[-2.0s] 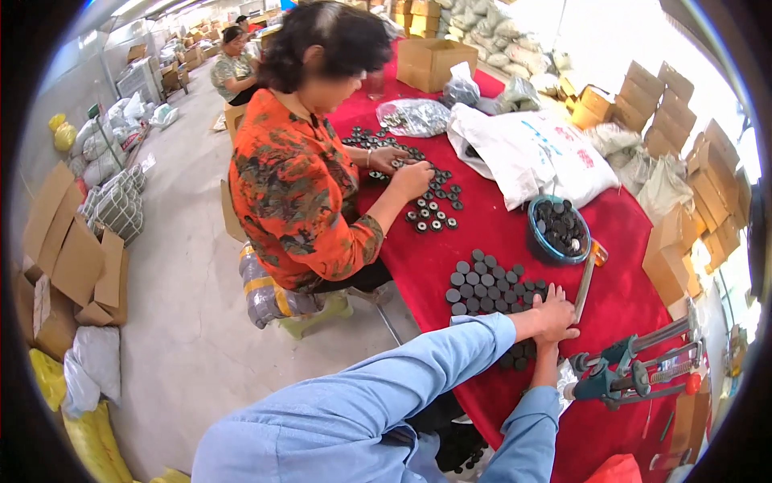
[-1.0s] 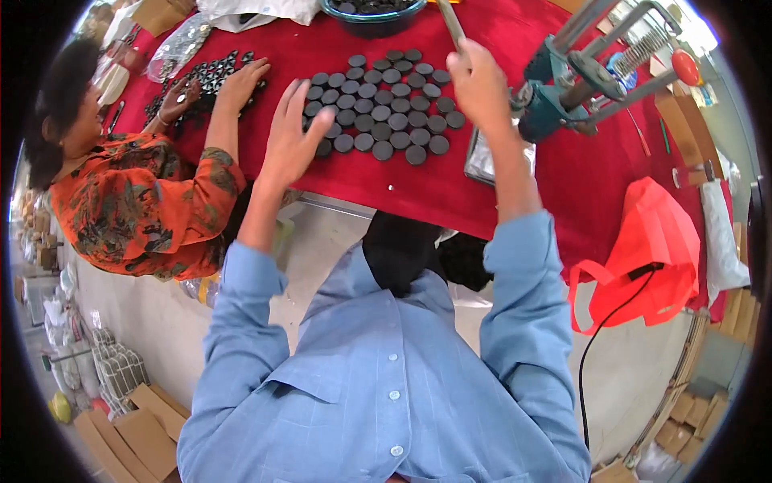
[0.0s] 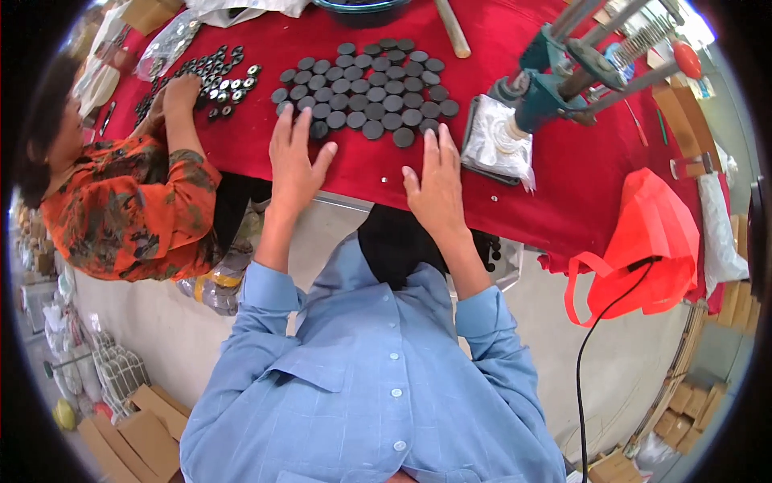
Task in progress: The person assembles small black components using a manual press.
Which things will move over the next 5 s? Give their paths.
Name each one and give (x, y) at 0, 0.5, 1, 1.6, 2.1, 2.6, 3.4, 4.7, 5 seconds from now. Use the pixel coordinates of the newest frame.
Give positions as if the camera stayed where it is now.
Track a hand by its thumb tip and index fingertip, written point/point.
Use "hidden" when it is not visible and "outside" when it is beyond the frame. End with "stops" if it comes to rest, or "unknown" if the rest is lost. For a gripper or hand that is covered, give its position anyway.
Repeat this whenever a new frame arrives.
press lever with red knob: (643, 82) (643, 82) (643, 82) (643, 82) (624, 105) (651, 141) (649, 163) (649, 164) (670, 124)
black round component: hidden (424, 128) (427, 129) (482, 134) (501, 139) hidden hidden (584, 159) (584, 159)
black round component: hidden hidden hidden hidden (419, 123) (419, 123) (484, 127) hidden hidden
black round component: hidden hidden hidden hidden (400, 139) (400, 139) hidden (391, 139) (435, 146)
left hand: (328, 145)/(305, 110) (303, 130)/(283, 109) (427, 146)/(431, 135) (474, 145)/(471, 113) (500, 147)/(496, 108) (500, 150)/(494, 107) (468, 139)/(473, 110) (403, 161)/(408, 146) (433, 159)/(426, 127)
right hand: (408, 169)/(431, 132) (406, 175)/(424, 140) (459, 200)/(463, 177) (625, 173)/(628, 155) (709, 75)/(681, 47) (700, 229)/(692, 163) (674, 232)/(661, 189) (671, 235)/(654, 186) (723, 129)/(699, 100)

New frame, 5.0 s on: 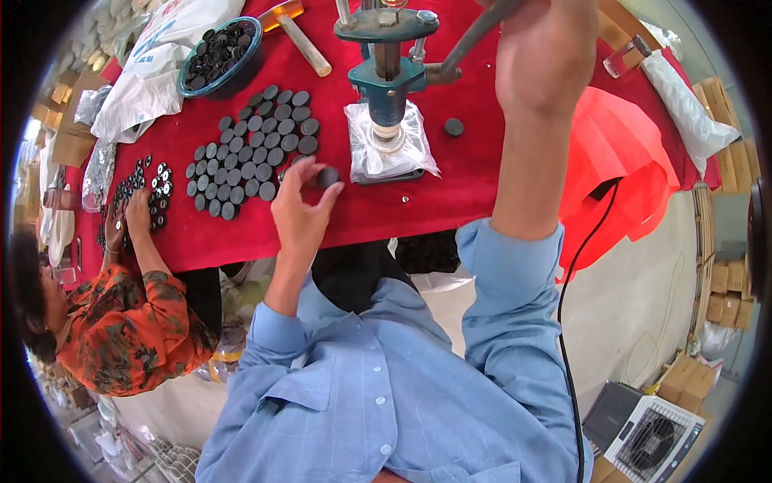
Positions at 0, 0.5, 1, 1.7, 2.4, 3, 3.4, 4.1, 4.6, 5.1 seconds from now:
press lever with red knob: (485, 24) (490, 26) (470, 126) (490, 42) (492, 60) (477, 123) (485, 37) (472, 126) (488, 43) (490, 64)
black round component: hidden (412, 111) (437, 106) stops
black round component: (327, 178) (381, 141) hidden hidden (442, 143) stops
black round component: hidden (293, 182) (289, 183) (339, 145) (378, 142) hidden hidden (428, 126) (428, 126) hidden
black round component: (298, 165) (298, 165) (298, 165) (298, 165) (298, 165) (315, 166) (378, 139) hidden hidden (432, 136)
black round component: (308, 145) (308, 145) (308, 145) (308, 145) (308, 145) (308, 145) (308, 145) (311, 145) (358, 144) (378, 139)
left hand: (335, 187)/(314, 162) (398, 144)/(367, 105) (310, 183)/(298, 164) (347, 154)/(343, 124) (385, 150)/(358, 107) (326, 172)/(309, 148) (390, 147)/(363, 106) (321, 161)/(313, 144) (368, 153)/(344, 128) (393, 146)/(365, 113)
right hand: outside outside (531, 262)/(495, 198) (631, 31)/(566, 3) (600, 42)/(519, 11) (545, 244)/(502, 175) outside (532, 259)/(495, 202) outside (619, 59)/(529, 21)

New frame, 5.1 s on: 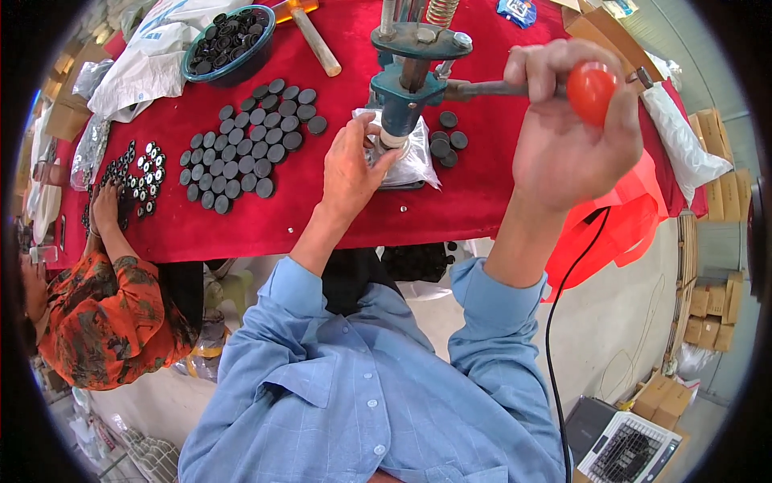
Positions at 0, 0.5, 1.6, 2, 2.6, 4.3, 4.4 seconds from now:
press lever with red knob: (509, 88) (489, 150) (495, 143) (498, 148) (507, 85) (512, 88) (511, 90)
black round component: (292, 140) hidden (290, 144) (301, 148) (388, 146) hidden hidden
left hand: (396, 154)/(373, 118) (333, 143)/(329, 122) (298, 158)/(291, 140) (308, 155)/(302, 142) (396, 151)/(378, 120) (402, 149)/(377, 111) (403, 149)/(377, 111)
right hand: (639, 108)/(563, 58) (539, 278)/(504, 220) (565, 263)/(521, 199) (561, 254)/(524, 191) (624, 87)/(546, 42) (637, 88)/(556, 46) (637, 98)/(559, 49)

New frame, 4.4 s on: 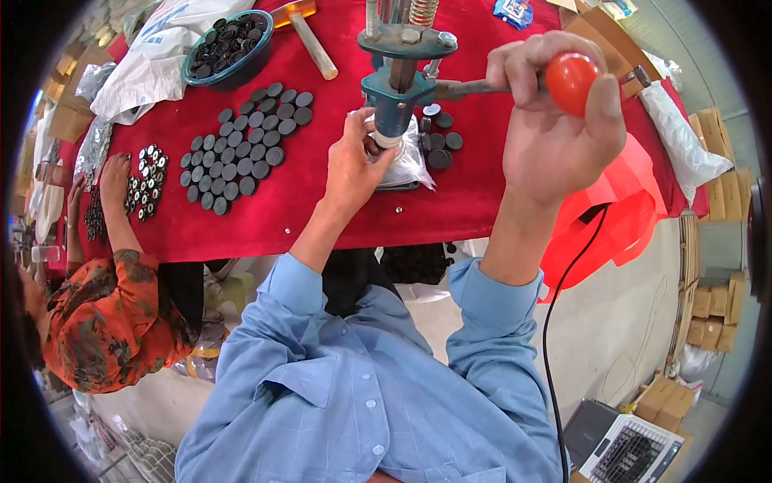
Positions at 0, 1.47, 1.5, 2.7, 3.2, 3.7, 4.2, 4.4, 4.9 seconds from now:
press lever with red knob: (495, 86) (491, 95) (490, 91) (482, 145) (497, 104) (481, 155) (495, 100) (502, 81) (487, 99)
black round component: hidden hidden hidden (326, 152) (383, 147) hidden hidden hidden hidden
black round component: hidden (302, 117) (302, 117) (302, 117) (302, 117) (300, 119) (351, 147) (381, 145) (383, 146)
left hand: (398, 150)/(372, 113) (373, 163)/(349, 122) (381, 161)/(358, 118) (334, 160)/(321, 135) (396, 155)/(374, 111) (316, 126)/(311, 107) (356, 156)/(340, 124) (386, 156)/(369, 116) (388, 157)/(360, 116)
right hand: (622, 87)/(542, 43) (612, 124)/(538, 69) (616, 105)/(538, 53) (548, 257)/(507, 194) (610, 153)/(529, 89) (526, 285)/(487, 224) (602, 112)/(518, 61) (599, 91)/(526, 59) (614, 155)/(535, 88)

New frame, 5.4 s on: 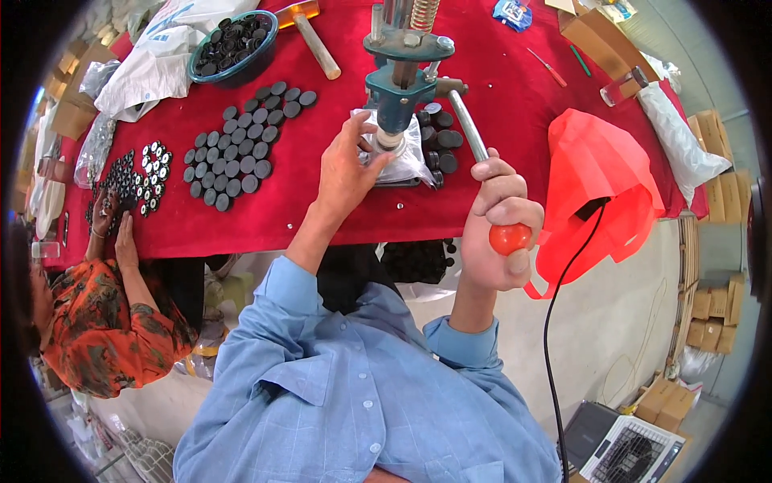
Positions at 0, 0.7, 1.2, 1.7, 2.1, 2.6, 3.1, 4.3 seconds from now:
press lever with red knob: (475, 140) (494, 76) (498, 35) (465, 67) stops
black round component: (385, 146) (347, 163) (315, 185) (306, 192) (347, 207) (356, 247) (340, 217) (453, 200)
left hand: (391, 157)/(370, 114) (351, 176)/(335, 130) (303, 197)/(324, 159) (283, 198)/(312, 170) (334, 226)/(337, 188) (348, 251)/(339, 225) (315, 233)/(316, 205) (315, 220)/(315, 211)
right hand: (523, 260)/(489, 216) (599, 59)/(535, 28) outside (337, 222)/(355, 179) (354, 218)/(366, 195) (357, 250)/(365, 224) (341, 239)/(355, 207) (458, 191)/(453, 183)

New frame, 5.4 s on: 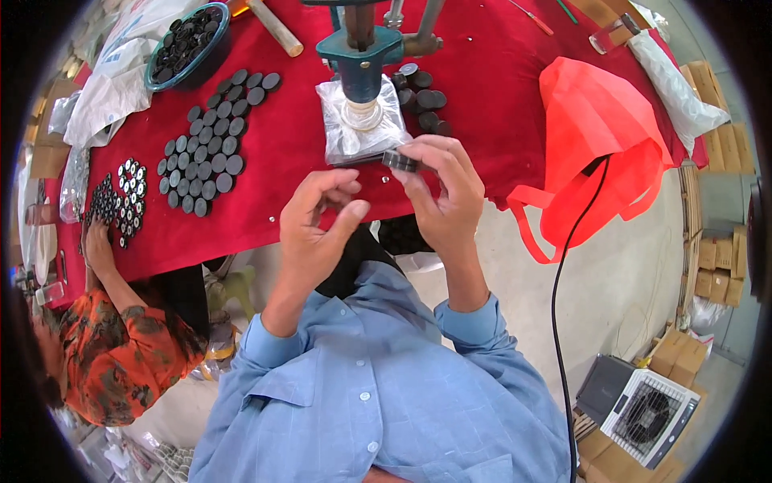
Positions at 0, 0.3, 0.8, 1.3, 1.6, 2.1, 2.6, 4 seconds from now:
black round component: (401, 161) (373, 197) (372, 221) (358, 226) (381, 210) (423, 165) hidden hidden
left hand: (359, 205)/(352, 177) (365, 205)/(361, 183) (378, 236)/(379, 212) (381, 262)/(389, 233) (362, 231)/(358, 201) (343, 207)/(343, 198) (215, 230)/(191, 223) (237, 170)/(192, 162)
right hand: (397, 170)/(406, 149) (379, 205)/(379, 172) (368, 225)/(377, 178) (362, 227)/(363, 186) (380, 221)/(378, 198) (419, 167)/(417, 149) (415, 100)/(401, 75) (246, 105)/(244, 88)

